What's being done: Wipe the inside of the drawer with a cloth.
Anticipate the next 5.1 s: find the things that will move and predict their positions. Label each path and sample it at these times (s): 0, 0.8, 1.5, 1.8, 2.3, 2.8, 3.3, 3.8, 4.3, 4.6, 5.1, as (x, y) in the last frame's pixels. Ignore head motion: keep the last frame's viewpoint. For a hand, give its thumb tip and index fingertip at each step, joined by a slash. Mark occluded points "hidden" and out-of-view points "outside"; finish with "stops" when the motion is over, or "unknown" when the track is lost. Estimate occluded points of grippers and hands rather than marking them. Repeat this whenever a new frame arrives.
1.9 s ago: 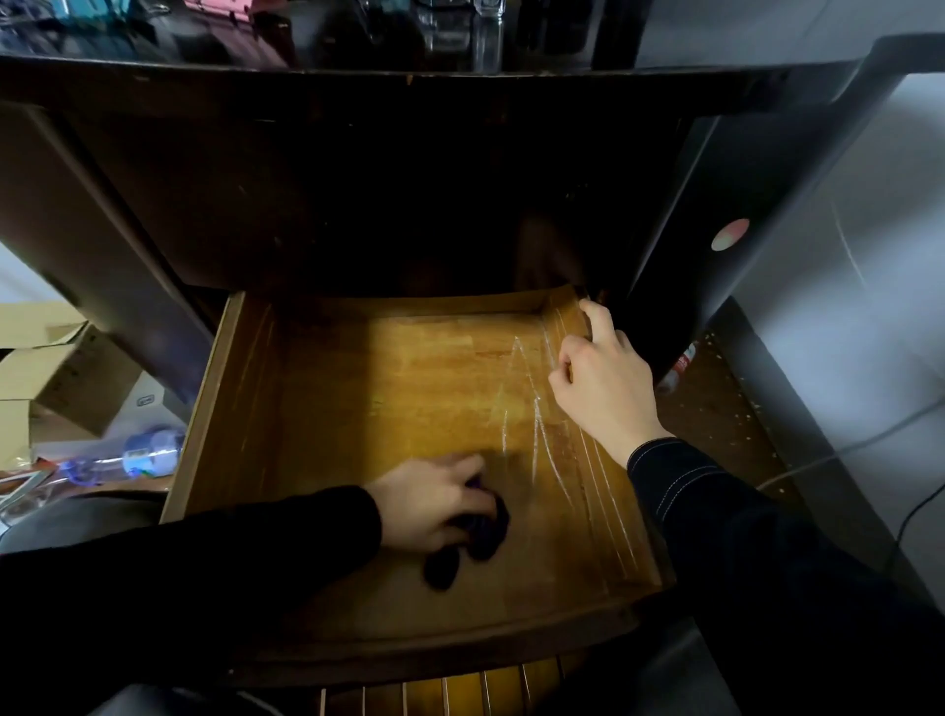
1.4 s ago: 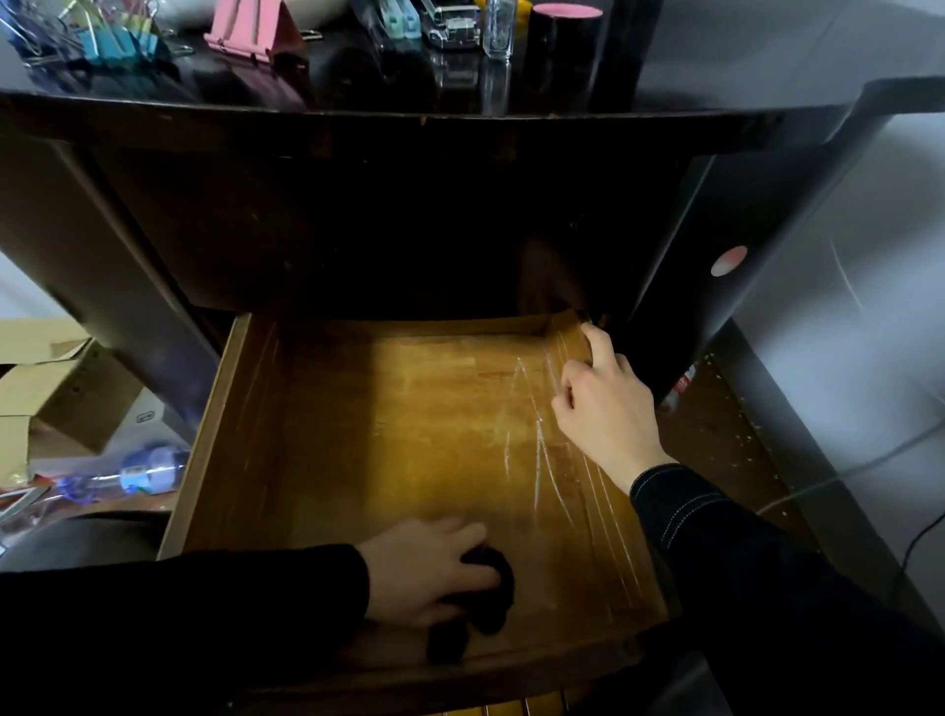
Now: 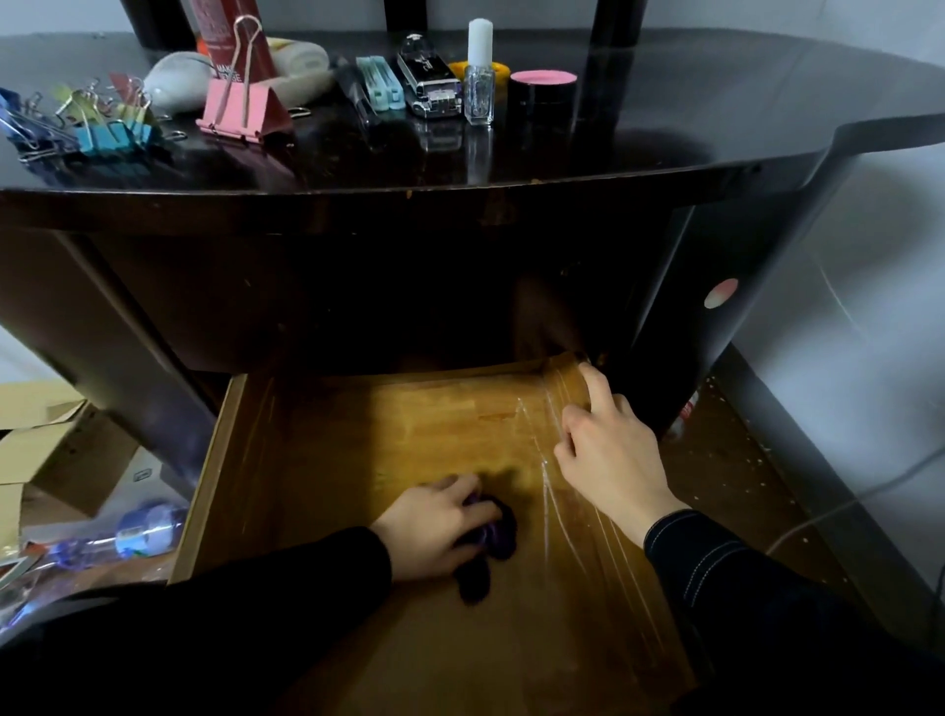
purple cloth: (487, 537) (491, 517) (491, 553) (509, 476) (506, 493) (497, 407) (457, 448) (529, 403) (512, 494) (530, 401) (519, 562)
left hand: (479, 546)/(493, 510) (482, 524)/(498, 490) (483, 562)/(501, 532) (499, 476)/(514, 449) (503, 498)/(514, 472) (482, 409)/(481, 383) (447, 450)/(449, 418) (513, 408)/(515, 382) (495, 499)/(516, 466) (512, 399)/(514, 384) (502, 574)/(528, 528)

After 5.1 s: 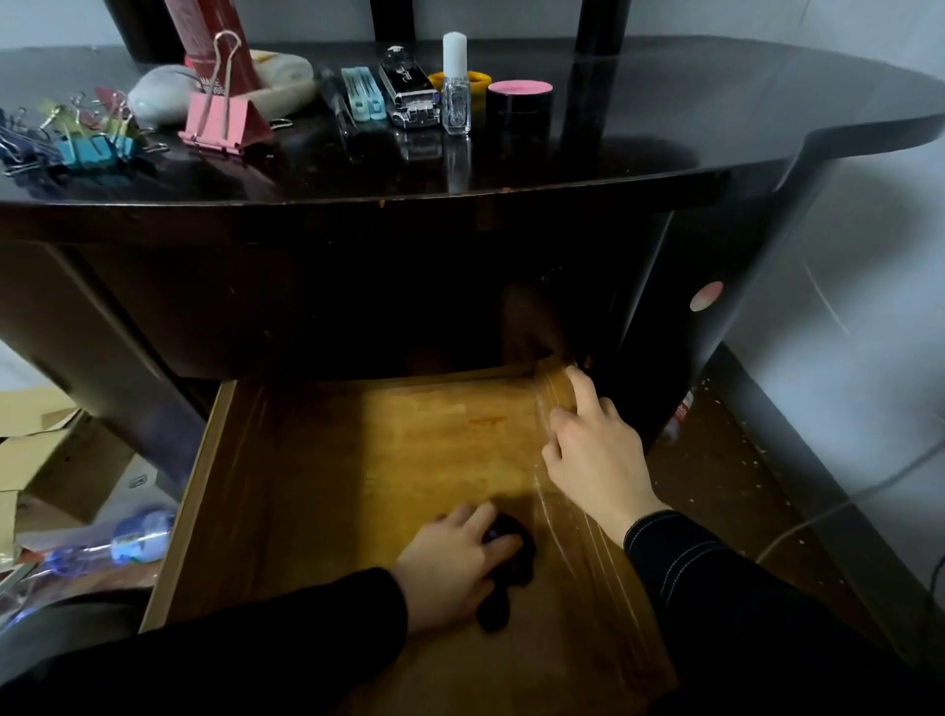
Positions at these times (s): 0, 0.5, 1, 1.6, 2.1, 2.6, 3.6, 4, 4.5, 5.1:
purple cloth: (508, 565) (520, 424) (538, 492) (534, 407) (533, 472) (532, 407) (531, 416) (543, 498) (535, 454) (557, 566)
left hand: (490, 577)/(517, 531) (509, 425)/(514, 395) (526, 498)/(542, 464) (518, 404)/(516, 393) (526, 472)/(540, 450) (517, 402)/(520, 394) (522, 416)/(532, 399) (528, 502)/(545, 472) (526, 450)/(533, 426) (539, 571)/(577, 532)

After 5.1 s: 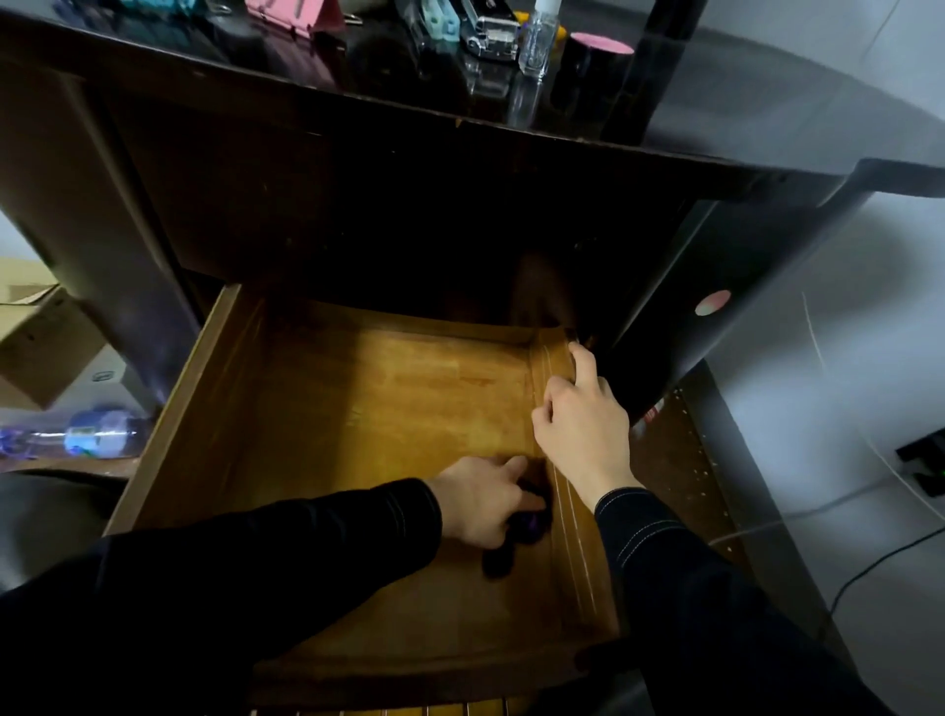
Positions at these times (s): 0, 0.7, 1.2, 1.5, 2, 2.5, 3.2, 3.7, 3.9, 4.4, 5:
purple cloth: (521, 524) (519, 520) (513, 434) (525, 491) (505, 454) (530, 542) (490, 545) (445, 544) (483, 626) (520, 451) (532, 613)
left hand: (505, 526)/(546, 497) (502, 522)/(548, 495) (507, 428)/(508, 413) (507, 502)/(527, 468) (494, 453)/(521, 420) (514, 553)/(539, 514) (474, 552)/(498, 514) (433, 540)/(469, 507) (452, 628)/(492, 610) (515, 441)/(527, 409) (508, 612)/(548, 594)

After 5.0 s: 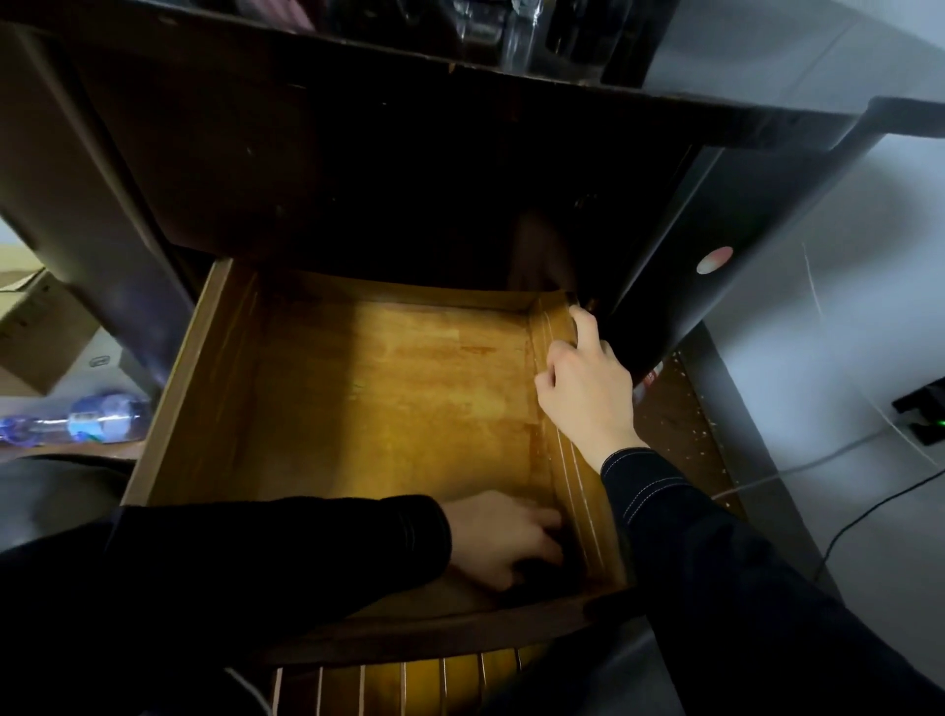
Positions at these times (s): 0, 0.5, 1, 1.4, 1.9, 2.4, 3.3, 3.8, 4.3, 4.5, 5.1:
purple cloth: (540, 570) (453, 412) (372, 430) (352, 434) (234, 551) (216, 582) (206, 581) (221, 578) (227, 586) (258, 585) (267, 589)
left hand: (518, 570)/(555, 552) (441, 428)/(475, 346) (285, 410)/(301, 322) (250, 342)/(233, 281) (244, 348)/(230, 287) stops
right hand: (549, 369)/(558, 372) (499, 337)/(501, 312) (354, 428)/(344, 413) (326, 414)/(334, 415) (239, 571)/(226, 538) (182, 609)/(187, 587) (212, 602)/(194, 594) (203, 579)/(201, 578) (143, 563)/(164, 599) (221, 602)/(215, 594) (238, 600)/(225, 594)

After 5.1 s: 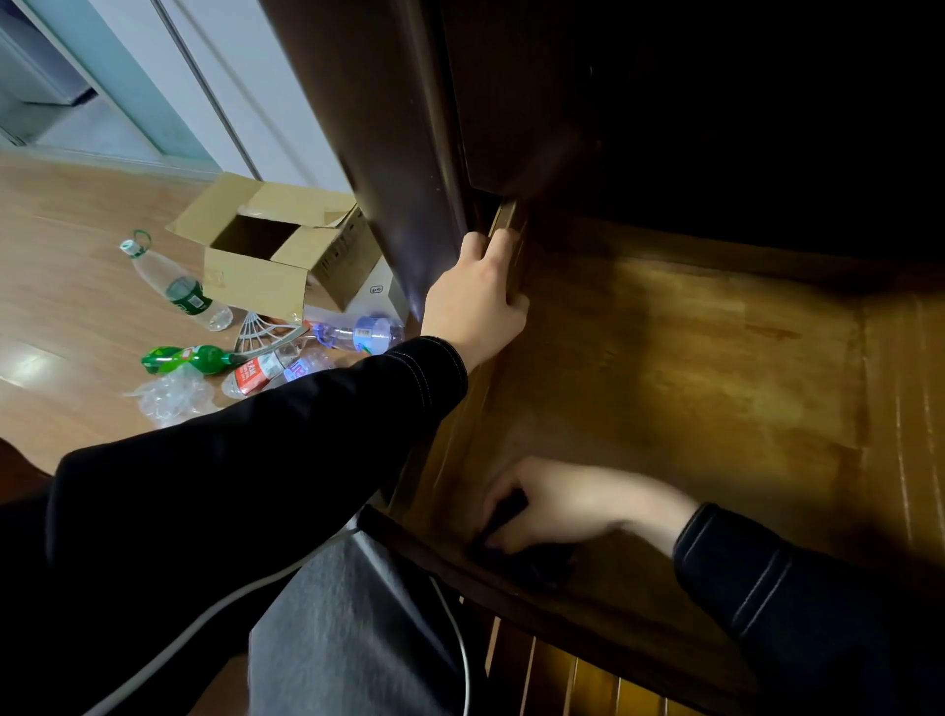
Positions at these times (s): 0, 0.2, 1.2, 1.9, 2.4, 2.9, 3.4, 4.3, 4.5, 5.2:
purple cloth: (514, 539) (473, 518) (503, 532) (486, 516) (521, 536) (524, 544) (538, 560) (568, 568) (596, 572) (585, 567)
right hand: (490, 540)/(478, 528) (449, 514)/(440, 502) (467, 547)/(463, 524) (473, 549)/(454, 524) (516, 565)/(492, 539) (508, 561)/(494, 534) (533, 574)/(525, 547) (558, 586)/(534, 557) (589, 595)/(556, 567) (578, 591)/(549, 568)

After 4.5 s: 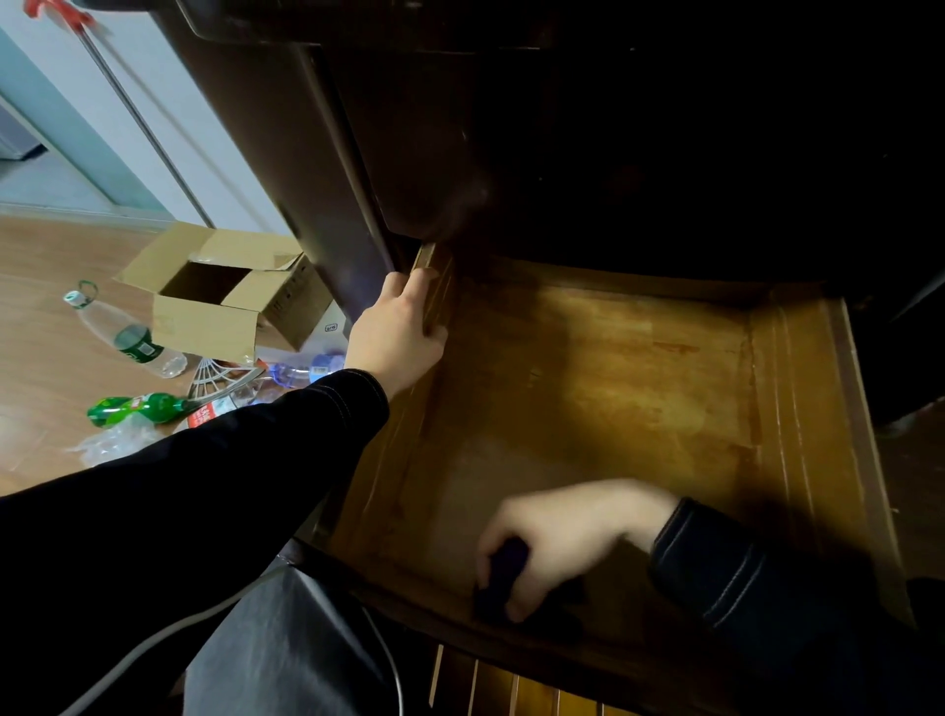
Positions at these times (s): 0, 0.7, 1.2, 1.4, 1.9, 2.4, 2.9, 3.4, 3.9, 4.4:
purple cloth: (514, 582) (500, 577) (440, 559) (444, 558) (518, 583) (548, 592) (618, 610) (669, 620) (632, 605) (571, 580)
left hand: (437, 326)/(430, 271) (437, 326)/(430, 270) (436, 327)/(429, 272) (436, 326)/(428, 271) (436, 327)/(430, 269) (436, 325)/(431, 267) (498, 374)/(516, 303) (542, 523)/(580, 423) (583, 491)/(591, 429) (590, 572)/(599, 558)
right hand: (506, 605)/(479, 581) (493, 601)/(468, 582) (437, 585)/(416, 564) (445, 583)/(423, 565) (514, 607)/(486, 586) (540, 612)/(515, 588) (596, 633)/(576, 612) (642, 646)/(625, 624) (609, 626)/(593, 605) (755, 450)/(729, 429)

